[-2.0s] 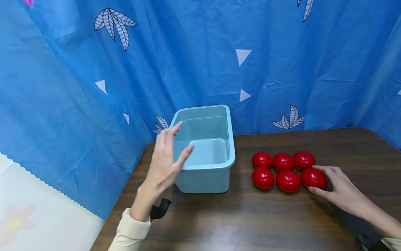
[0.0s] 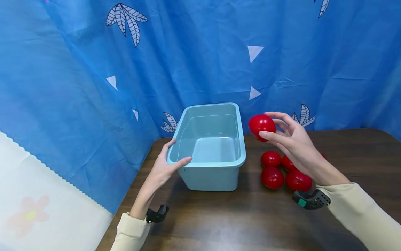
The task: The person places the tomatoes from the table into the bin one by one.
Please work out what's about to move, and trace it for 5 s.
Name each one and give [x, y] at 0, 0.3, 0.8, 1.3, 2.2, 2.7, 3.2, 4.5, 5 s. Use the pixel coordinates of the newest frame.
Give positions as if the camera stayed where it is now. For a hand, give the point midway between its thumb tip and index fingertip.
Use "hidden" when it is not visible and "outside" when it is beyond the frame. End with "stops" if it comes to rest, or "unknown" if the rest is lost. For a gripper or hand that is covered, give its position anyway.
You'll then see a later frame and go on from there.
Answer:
red tomato: [262, 128] [227, 113] [209, 103] [208, 111] [207, 139] [206, 158] stops
red tomato: [299, 181] [299, 181] [299, 181] [299, 181] [299, 181] [299, 181] [299, 181] [308, 173] [292, 147]
right hand: [266, 123] [229, 107] [211, 99] [210, 107] [211, 113] [259, 125] [300, 163] [305, 171] [290, 144]

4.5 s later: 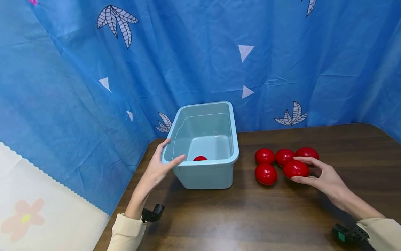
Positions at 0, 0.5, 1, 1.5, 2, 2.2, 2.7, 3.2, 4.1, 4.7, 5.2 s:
red tomato: [296, 170] [278, 146] [226, 119] [201, 108] [200, 109] [198, 111] [200, 112] hidden hidden hidden hidden
right hand: [296, 168] [281, 143] [229, 115] [204, 104] [203, 105] [201, 107] [202, 108] [210, 106] [259, 152] [261, 174] [262, 174]

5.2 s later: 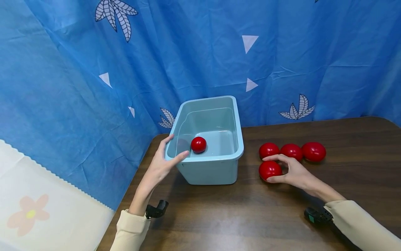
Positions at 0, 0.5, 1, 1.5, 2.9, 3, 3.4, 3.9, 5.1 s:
red tomato: [270, 171] [272, 151] [243, 121] [218, 109] [208, 112] [215, 147] stops
right hand: [267, 170] [270, 147] [242, 115] [217, 105] [205, 102] [205, 102] [208, 102] [256, 102] [316, 147]

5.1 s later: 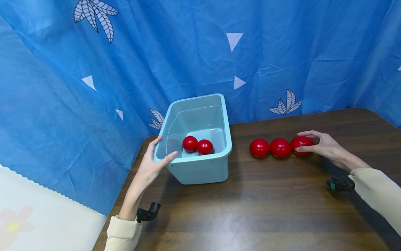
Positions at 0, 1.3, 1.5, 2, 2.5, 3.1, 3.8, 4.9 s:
red tomato: [302, 145] [254, 120] [237, 113] [208, 107] [199, 103] [196, 107] [202, 152] [202, 152]
right hand: [302, 141] [253, 114] [236, 109] [205, 102] [196, 98] [192, 102] [194, 102] [271, 124]

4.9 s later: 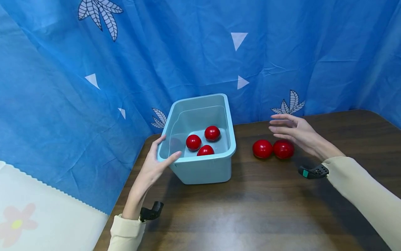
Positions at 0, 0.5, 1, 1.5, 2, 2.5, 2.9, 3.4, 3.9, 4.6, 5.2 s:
red tomato: [283, 149] [283, 149] [283, 149] [284, 147] [274, 134] [237, 112] [213, 107] [200, 105] [199, 109] [188, 157] [188, 157]
right hand: [275, 123] [283, 137] [281, 147] [282, 144] [272, 130] [236, 108] [210, 102] [196, 102] [196, 106] [208, 105] [249, 113]

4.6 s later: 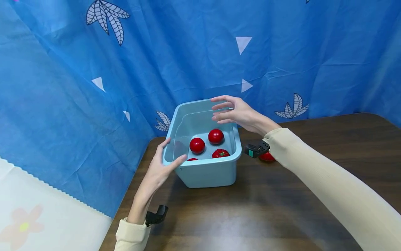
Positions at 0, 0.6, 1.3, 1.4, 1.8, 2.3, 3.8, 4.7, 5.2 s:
red tomato: [267, 155] [267, 155] [268, 151] [268, 150] [269, 149] [266, 140] [210, 111] [202, 112] [202, 116]
right hand: [213, 107] [254, 116] [266, 147] [266, 149] [267, 147] [265, 138] [208, 106] [201, 108] [200, 110]

